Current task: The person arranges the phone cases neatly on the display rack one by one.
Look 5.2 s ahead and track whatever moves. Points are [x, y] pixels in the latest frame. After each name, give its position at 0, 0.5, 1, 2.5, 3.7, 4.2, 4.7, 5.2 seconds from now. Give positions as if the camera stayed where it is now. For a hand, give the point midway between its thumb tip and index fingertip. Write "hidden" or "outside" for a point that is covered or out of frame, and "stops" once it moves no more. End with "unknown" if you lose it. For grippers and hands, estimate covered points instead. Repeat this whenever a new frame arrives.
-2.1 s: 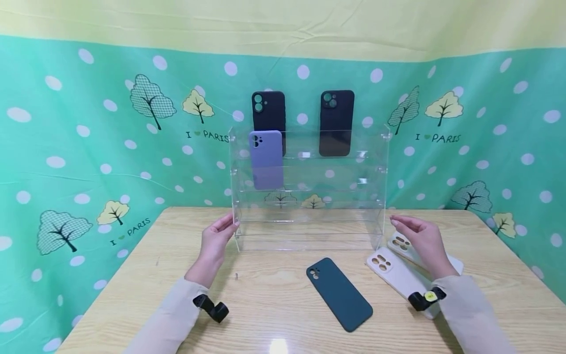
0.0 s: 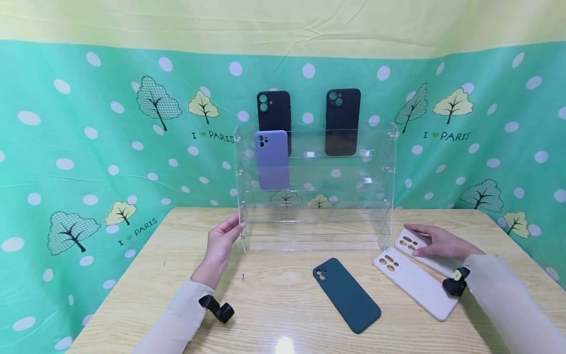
white phone case: [432, 253] [430, 251] [436, 254] [404, 168] [345, 134] [345, 149] [344, 157] [343, 157]
right hand: [408, 241] [409, 233] [420, 226] [425, 143] [360, 110] [360, 123] [357, 133] [356, 134]

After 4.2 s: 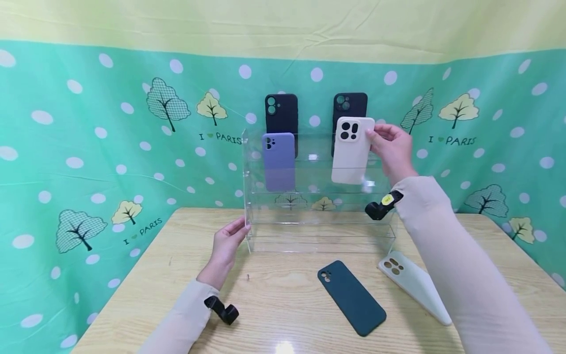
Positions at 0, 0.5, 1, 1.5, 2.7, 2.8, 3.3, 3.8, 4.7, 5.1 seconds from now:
right hand: [367, 127] [363, 137] [362, 137] [363, 137] [383, 215] [386, 227] [392, 259] [398, 258] [394, 262] [394, 261]

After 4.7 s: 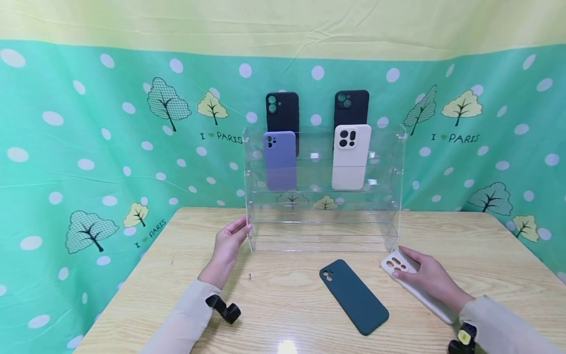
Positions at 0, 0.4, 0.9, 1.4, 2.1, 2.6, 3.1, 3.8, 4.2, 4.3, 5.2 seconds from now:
off-white phone case: [422, 286] [421, 284] [424, 287] [427, 283] [390, 242] [344, 210] [312, 181] [284, 172] [278, 185] [278, 187] [277, 192]
right hand: [397, 262] [397, 261] [399, 258] [402, 255] [387, 211] [352, 182] [323, 155] [293, 150] [282, 164] [283, 165] [286, 172]

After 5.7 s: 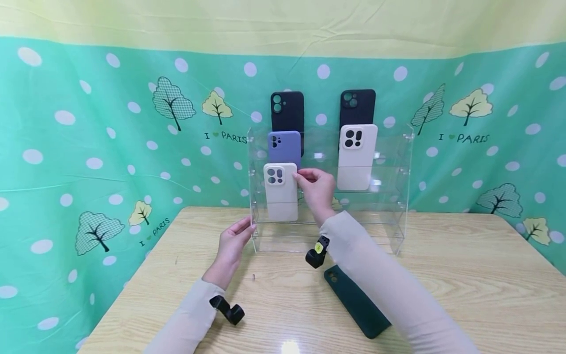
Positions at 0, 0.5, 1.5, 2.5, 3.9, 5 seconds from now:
dark green phone case: [358, 299] [358, 299] [358, 299] [359, 299] [365, 245] [362, 169]
right hand: [292, 173] [304, 189] [340, 271] [336, 278] [363, 211] [374, 143]

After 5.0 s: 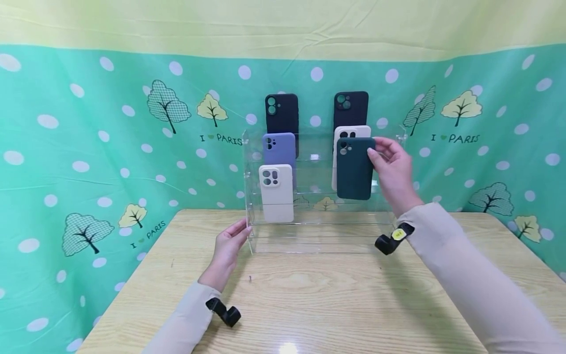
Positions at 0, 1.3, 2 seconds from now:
dark green phone case: [356, 169] [350, 192] hidden
right hand: [367, 143] [362, 171] unknown

